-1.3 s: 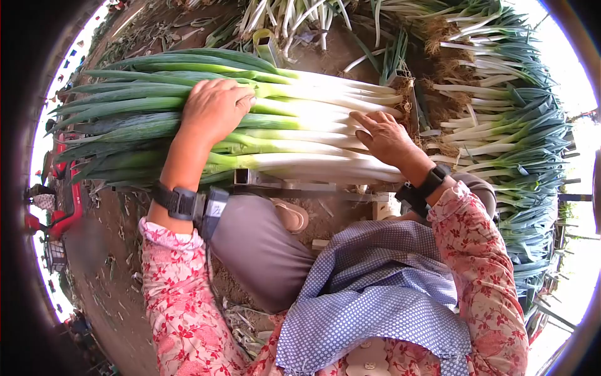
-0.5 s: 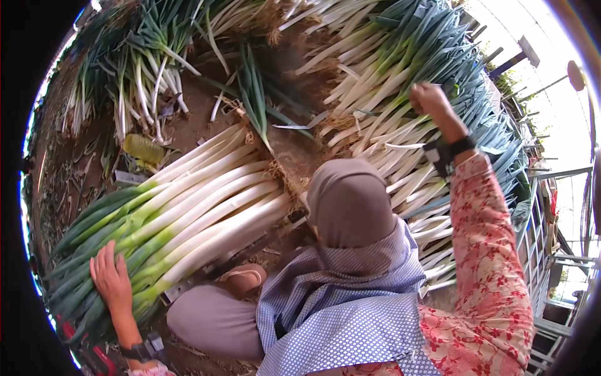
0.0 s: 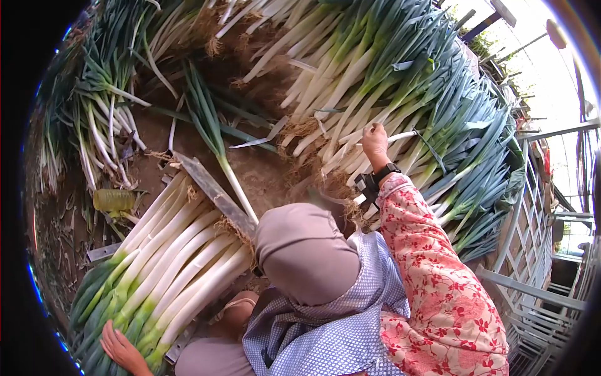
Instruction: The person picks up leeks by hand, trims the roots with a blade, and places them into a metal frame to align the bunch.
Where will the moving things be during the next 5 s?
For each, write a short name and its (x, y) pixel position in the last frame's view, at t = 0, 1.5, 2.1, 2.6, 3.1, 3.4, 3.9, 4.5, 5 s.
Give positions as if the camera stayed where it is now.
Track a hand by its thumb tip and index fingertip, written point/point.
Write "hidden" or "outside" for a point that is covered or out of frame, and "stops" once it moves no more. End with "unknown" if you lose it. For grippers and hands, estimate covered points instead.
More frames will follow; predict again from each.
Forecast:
leek with pale green neck: hidden hidden (128, 268) (115, 289) (124, 278) (130, 272) (131, 267) stops
left hand: (114, 331)/(107, 322) (115, 332)/(111, 329) (116, 330)/(111, 328) (112, 334)/(93, 329) (104, 322)/(100, 322) (107, 317)/(102, 314) (104, 312)/(102, 307) stops
right hand: (364, 128)/(376, 124) (57, 213)/(45, 200) (138, 276)/(125, 278) (145, 274)/(129, 271) (153, 257)/(145, 254) (164, 246)/(159, 240) (178, 230)/(176, 221) (183, 210)/(185, 202) (189, 205)/(184, 200)

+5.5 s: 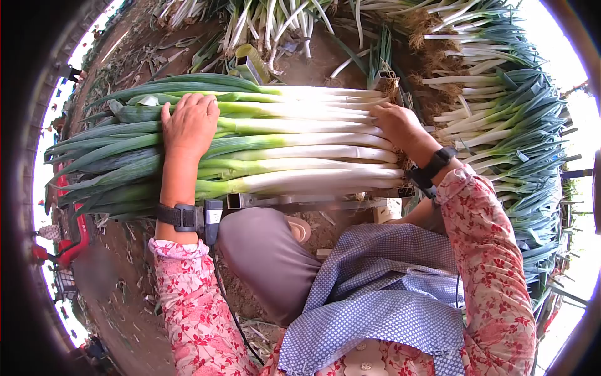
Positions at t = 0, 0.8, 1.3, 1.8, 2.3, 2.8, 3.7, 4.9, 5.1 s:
left hand: (212, 103)/(208, 99) (217, 104)/(212, 106) (209, 104)/(205, 100) (205, 103)/(200, 99) (211, 102)/(206, 95) (193, 105)/(191, 97) (190, 106)/(188, 99) (202, 103)/(200, 98) (203, 103)/(200, 98)
right hand: (376, 119)/(372, 114) (462, 122)/(459, 114) (465, 172)/(463, 173) (473, 168)/(479, 167) (470, 224)/(471, 221) (475, 194)/(481, 198) (480, 193)/(481, 197) (486, 217)/(488, 220) (488, 204)/(491, 210)

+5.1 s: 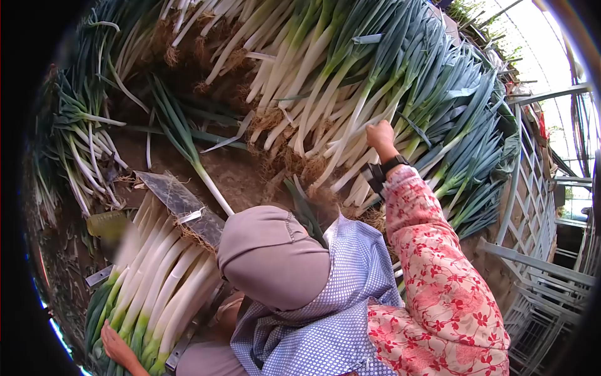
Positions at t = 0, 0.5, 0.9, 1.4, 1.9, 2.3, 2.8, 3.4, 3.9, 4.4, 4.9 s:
leek with bright white stalk: (390, 111) (393, 104) (411, 75) (402, 58) (198, 190) (111, 295) (113, 282) (114, 275) (115, 270) (117, 270) (118, 265)
left hand: (108, 328)/(105, 322) (111, 329)/(107, 322) (109, 326)/(108, 324) (110, 331)/(111, 331) (110, 332)/(107, 332) (111, 332)/(110, 333) (105, 330)/(88, 322) (104, 322)/(98, 318) (102, 321)/(98, 316) (95, 340)/(91, 342) (92, 340)/(84, 334)
right hand: (369, 124)/(381, 123) (377, 123)/(378, 119) (395, 90)/(391, 90) (342, 88)/(340, 79) (138, 68)/(134, 64) (109, 282)/(102, 290) (122, 281)/(113, 292) (134, 260)/(131, 257) (141, 253)/(138, 250) (143, 256)/(137, 250) (146, 257)/(139, 251)

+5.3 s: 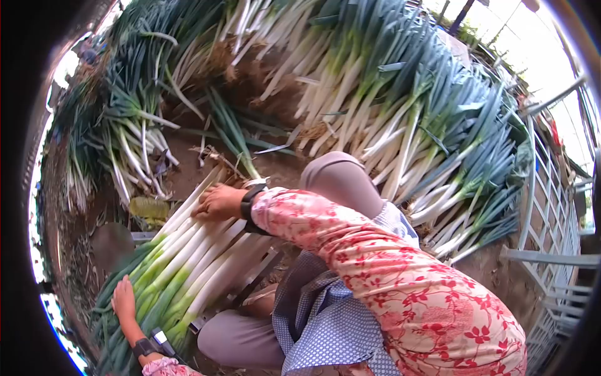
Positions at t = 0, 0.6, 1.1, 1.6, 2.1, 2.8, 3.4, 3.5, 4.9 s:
slender leek with trailing roots: hidden (481, 194) (481, 194) (481, 227) (493, 212) (478, 179) stops
long leek with dark leaves: hidden hidden hidden hidden hidden hidden (472, 218) (488, 222) (495, 209)
right hand: (201, 219)/(196, 217) (394, 181)/(391, 185) (425, 249)/(427, 250) (434, 248)/(437, 254) (470, 221)/(463, 220) (444, 215)/(452, 216) (444, 254)/(444, 257) (451, 258)/(455, 261) (467, 209)/(465, 220)

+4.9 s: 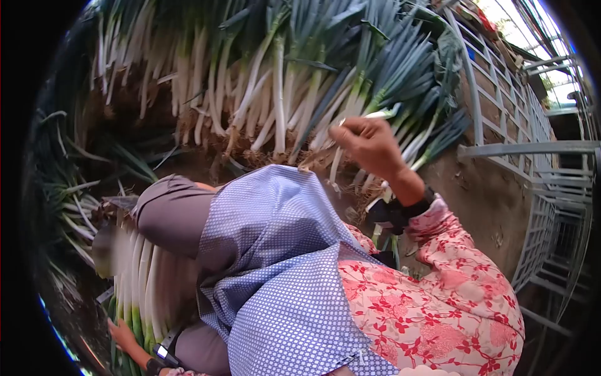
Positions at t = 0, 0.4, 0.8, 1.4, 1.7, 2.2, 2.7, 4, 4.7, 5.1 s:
long leek with dark leaves: (380, 115) (181, 245) hidden hidden hidden (67, 296) (94, 315) (116, 294) stops
left hand: (114, 314)/(107, 315) (185, 220)/(150, 173) (156, 153)/(161, 100) unknown

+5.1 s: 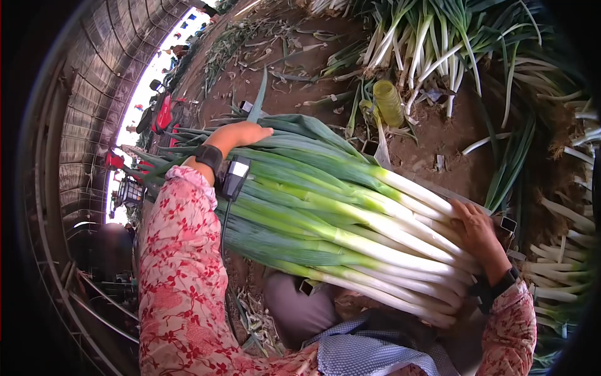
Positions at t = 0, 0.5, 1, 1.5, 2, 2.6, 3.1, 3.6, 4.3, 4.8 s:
narrow leek leaf: (258, 97) (248, 68) (276, 96) (276, 96) (276, 96) hidden hidden hidden hidden hidden
left hand: (271, 129)/(259, 133) (266, 101)/(261, 100) (351, 191)/(351, 157) unknown
right hand: (454, 223)/(455, 203) (455, 221)/(453, 203) (457, 223)/(457, 204) (474, 225)/(474, 224) (472, 246)/(472, 235) (496, 263)/(497, 254) (471, 368)/(471, 365) (479, 363)/(478, 368) outside unknown

